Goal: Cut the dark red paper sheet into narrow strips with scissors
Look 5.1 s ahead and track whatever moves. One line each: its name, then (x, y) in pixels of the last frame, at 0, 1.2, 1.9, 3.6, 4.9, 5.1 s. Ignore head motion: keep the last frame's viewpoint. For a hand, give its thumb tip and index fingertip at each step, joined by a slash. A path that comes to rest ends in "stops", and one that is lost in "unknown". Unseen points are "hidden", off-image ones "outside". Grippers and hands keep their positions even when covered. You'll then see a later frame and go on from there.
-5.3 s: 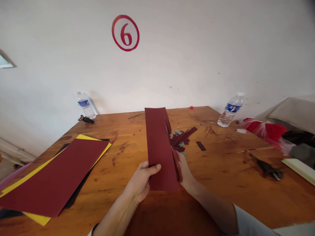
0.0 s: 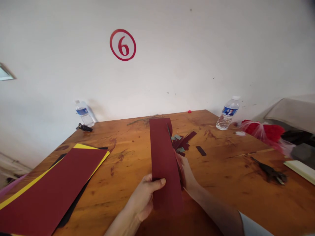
dark red paper sheet: (164, 163) (165, 164) (168, 167) hidden hidden (163, 147)
scissors with reddish handles: (177, 159) hidden (180, 159) hidden hidden (177, 148)
long dark red paper strip: hidden hidden hidden (162, 154) (138, 166) (138, 166)
left hand: (171, 181)/(169, 175) (173, 183)/(171, 178) (175, 185)/(174, 179) (155, 166)/(162, 168) unknown

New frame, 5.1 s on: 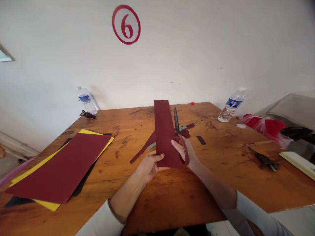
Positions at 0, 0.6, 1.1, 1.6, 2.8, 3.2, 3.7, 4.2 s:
dark red paper sheet: (165, 134) (156, 126) (154, 125) (154, 127) (141, 101) (148, 102) (151, 105) (150, 104)
scissors with reddish handles: (179, 135) (176, 138) (176, 138) (174, 138) (171, 143) stops
left hand: (165, 152)/(166, 149) (158, 145)/(158, 142) (154, 142)/(157, 140) (155, 144)/(157, 141) (145, 118)/(142, 114) (151, 120)/(150, 117) (153, 121)/(154, 118) (153, 121)/(154, 118)
right hand: (170, 141)/(175, 143) (166, 143)/(171, 148) (167, 143)/(173, 147) (165, 145)/(171, 146) (163, 149)/(167, 151) (168, 145)/(167, 151) stops

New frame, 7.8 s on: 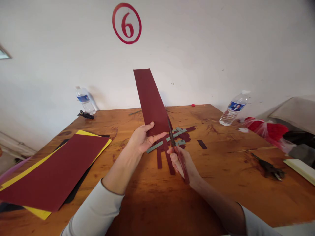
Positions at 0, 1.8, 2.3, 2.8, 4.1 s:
dark red paper sheet: (150, 103) (155, 104) (157, 105) (159, 107) (164, 111)
scissors with reddish handles: (174, 146) hidden (176, 144) (178, 143) (181, 144)
left hand: (154, 123)/(157, 121) (158, 126)/(159, 123) (159, 127)/(161, 124) (160, 128)/(164, 126) (164, 131)/(167, 128)

